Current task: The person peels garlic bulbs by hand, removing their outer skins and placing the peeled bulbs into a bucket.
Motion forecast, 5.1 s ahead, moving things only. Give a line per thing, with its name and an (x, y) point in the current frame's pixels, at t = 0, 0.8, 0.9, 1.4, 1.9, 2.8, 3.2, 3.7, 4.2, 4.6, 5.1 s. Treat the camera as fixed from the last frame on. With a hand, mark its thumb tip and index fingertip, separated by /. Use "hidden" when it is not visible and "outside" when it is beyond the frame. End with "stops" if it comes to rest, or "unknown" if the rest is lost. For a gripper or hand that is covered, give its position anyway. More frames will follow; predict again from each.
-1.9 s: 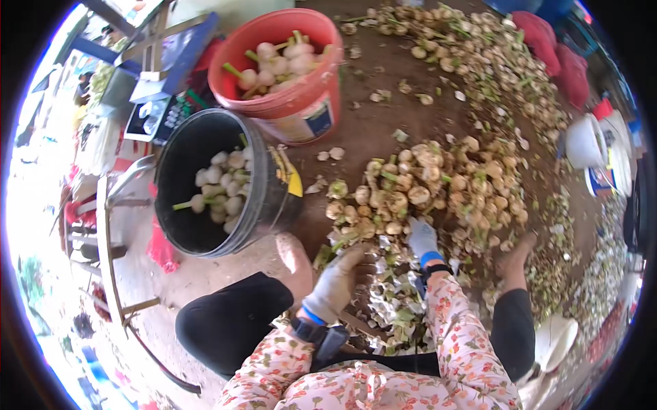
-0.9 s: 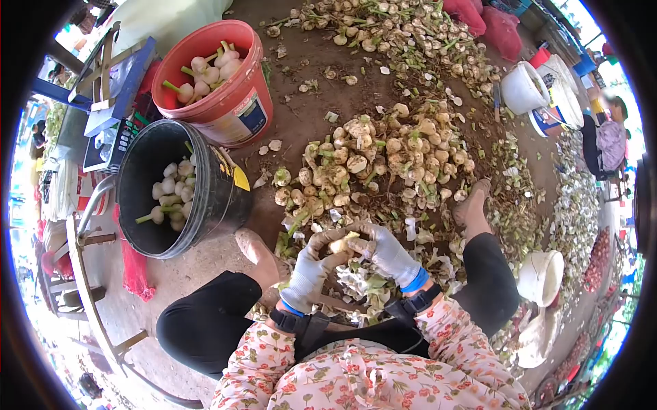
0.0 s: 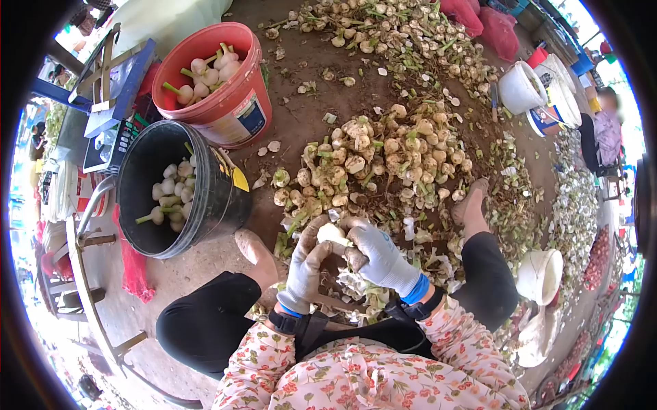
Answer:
small garlic bulb: (331, 235) (324, 256) (309, 250) (158, 202) hidden hidden hidden hidden hidden hidden hidden
small garlic bulb: hidden hidden hidden hidden (318, 224) (326, 240) (336, 244) (318, 238) (150, 178) hidden hidden
left hand: (327, 241)/(326, 221) (317, 244)/(332, 247) (300, 236)/(320, 244) (191, 209)/(215, 197) (320, 227)/(316, 217) (305, 232)/(336, 235) (327, 249)/(331, 233) (300, 232)/(310, 227) (226, 198)/(248, 191) (326, 226)/(312, 198) (324, 239)/(320, 219)
right hand: (349, 248)/(347, 235) (346, 281)/(339, 268) (355, 306)/(345, 295) (357, 226)/(351, 217) (329, 232)/(329, 213) (347, 236)/(342, 231) (357, 240)/(352, 240) (365, 238)/(356, 225) (352, 199)/(356, 185) (339, 194)/(339, 198) (336, 220)/(333, 220)

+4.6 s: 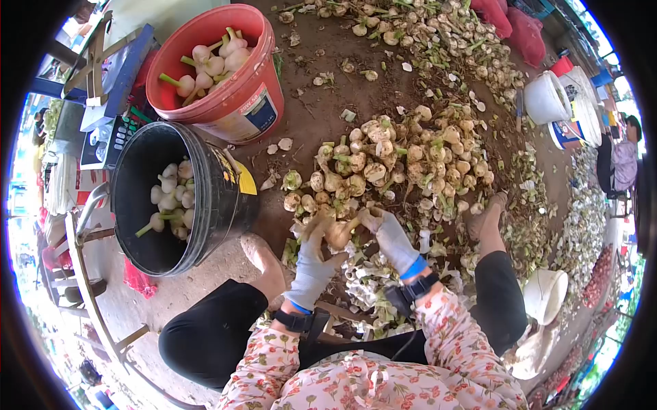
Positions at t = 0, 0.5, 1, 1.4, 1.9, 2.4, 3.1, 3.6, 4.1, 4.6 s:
garlic bulb with green stalk: (338, 235) (341, 256) (343, 263) (332, 282) (290, 250) hidden hidden hidden hidden hidden
garlic bulb with green stalk: hidden hidden hidden hidden hidden hidden (338, 258) (333, 270) (346, 264) (343, 277)
left hand: (344, 250)/(330, 221) (342, 273)/(339, 247) (335, 270)/(327, 243) (311, 261)/(339, 260) (264, 241)/(293, 240) (282, 223)/(295, 215) (354, 277)/(335, 241) (307, 251)/(350, 259) (335, 269)/(330, 249) (340, 278)/(350, 262)
right hand: (359, 214)/(358, 216) (358, 252)/(353, 250) (374, 255)/(364, 250) (382, 279)/(369, 270) (397, 256)/(385, 247) (353, 192)/(348, 186) (349, 248)/(345, 238) (363, 267)/(358, 251) (377, 277)/(368, 266) (381, 289)/(370, 277)

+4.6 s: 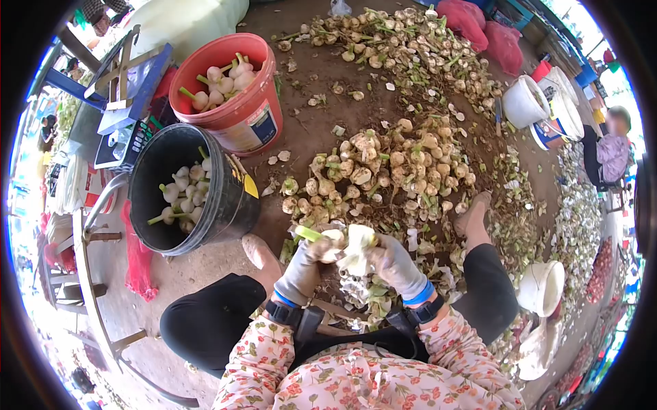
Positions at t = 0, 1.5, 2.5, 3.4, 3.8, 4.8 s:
garlic bulb with green stalk: (330, 244) (303, 233) hidden hidden hidden hidden
greenish garlic bulb with stalk: (288, 187) (288, 187) (343, 209) (356, 256) (343, 256) (319, 261)
left hand: (326, 242)/(336, 234) (279, 228)/(296, 224) (348, 213)/(341, 193) (365, 275)/(357, 243) (322, 239)/(361, 243) (313, 245)/(335, 252)
right hand: (363, 252)/(353, 245) (415, 210)/(402, 194) (360, 235)/(361, 213) (373, 255)/(367, 238) (370, 258)/(367, 247) (354, 306)/(340, 288)

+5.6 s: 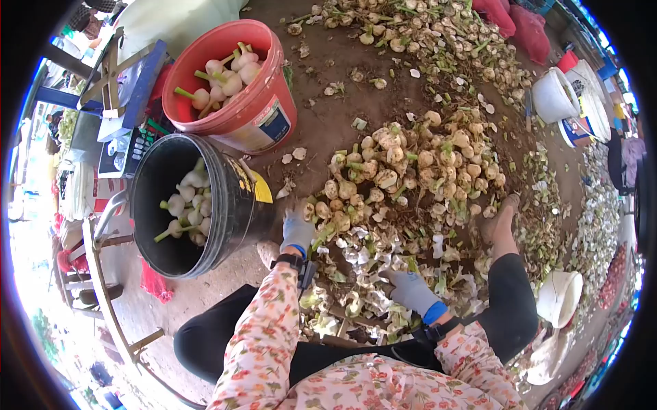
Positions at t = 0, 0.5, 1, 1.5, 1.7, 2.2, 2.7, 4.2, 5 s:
brown-skinned garlic bulb: (308, 211) (321, 215) (349, 232) (378, 268) (376, 275) (371, 267) (332, 284) (352, 289) (355, 293)
left hand: (310, 224)/(302, 200) (326, 231)/(314, 210) (365, 247)/(346, 218) (391, 286)/(375, 253) (373, 283)/(383, 267) (375, 284)/(360, 249) (335, 274)/(349, 268) (338, 264)/(353, 262) (342, 264)/(354, 264)
right hand: (386, 289)/(382, 276) (378, 266)/(372, 255) (391, 244)/(384, 236) (394, 264)/(390, 258) (396, 271)/(393, 261) (398, 280)/(392, 281) (403, 318)/(387, 303) (379, 292)/(375, 269) (378, 300)/(381, 298)

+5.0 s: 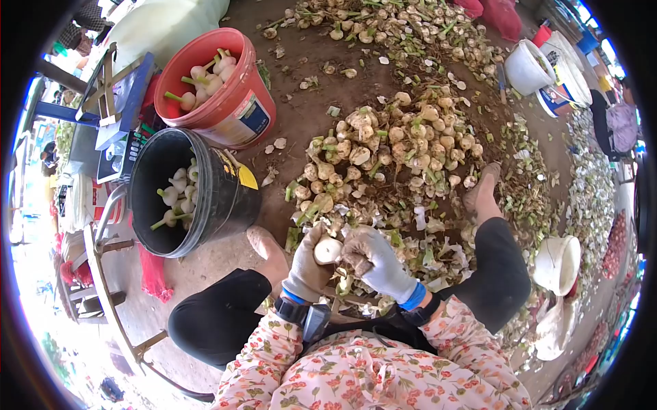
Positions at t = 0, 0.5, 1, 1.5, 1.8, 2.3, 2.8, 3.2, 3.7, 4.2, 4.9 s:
brown-skinned garlic bulb: (327, 251) (309, 243) (289, 191) hidden hidden hidden hidden hidden hidden hidden hidden
brown-skinned garlic bulb: (302, 192) (302, 192) (302, 192) (302, 192) (296, 185) (339, 205) (348, 234) (348, 238) (333, 236) (329, 237) (310, 246)
left hand: (315, 226)/(326, 225) (303, 223)/(319, 229) (263, 177)/(281, 172) (308, 224)/(299, 216) (309, 190)/(298, 181) (341, 224)/(341, 187) (359, 250)/(342, 219) (361, 256)/(342, 223) (312, 223)/(347, 226) (334, 239)/(327, 216) (306, 230)/(322, 228)
right hand: (349, 254)/(349, 250) (370, 260)/(368, 257) (356, 244)/(358, 241) (351, 246)/(348, 235) (350, 242)/(347, 229) (358, 204)/(355, 199) (360, 223)/(355, 217) (362, 234)/(359, 229) (359, 230)/(360, 218) (354, 252)/(346, 240) (372, 300)/(343, 274)

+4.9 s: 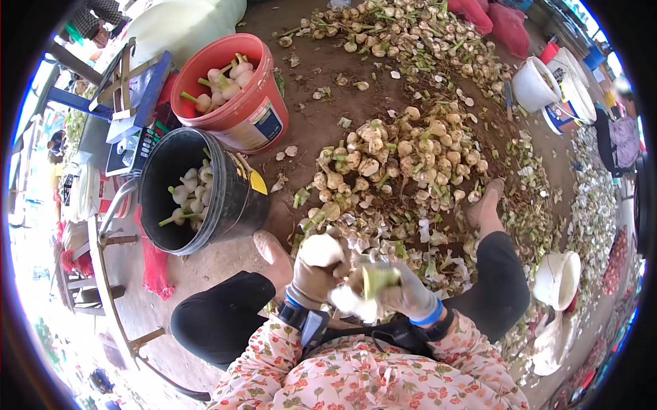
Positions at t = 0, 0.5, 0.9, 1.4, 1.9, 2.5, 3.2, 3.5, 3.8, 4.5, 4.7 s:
brown-skinned garlic bulb: (319, 250) (336, 258) (309, 248) (318, 250) (174, 156) hidden hidden hidden hidden hidden hidden
garlic bulb with green stalk: hidden hidden hidden hidden hidden (315, 227) (360, 252) (351, 259) (353, 253) (312, 263) (308, 247)
left hand: (316, 235)/(332, 234) (330, 241)/(344, 240) (304, 235)/(316, 244) (317, 241)/(329, 247) (257, 190)/(266, 182) (320, 224)/(316, 222) (369, 265)/(358, 238) (340, 248)/(358, 247) (353, 255)/(348, 239) (302, 243)/(327, 254) (288, 238)/(313, 233)
right hand: (379, 302)/(351, 277) (357, 261)/(350, 246) (335, 305)/(324, 297) (335, 308)/(332, 303) (371, 257)/(370, 246) (354, 249)/(357, 233) (367, 242)/(366, 242) (374, 254)/(372, 239) (369, 255)/(368, 251) (360, 292)/(347, 286) (376, 309)/(353, 299)

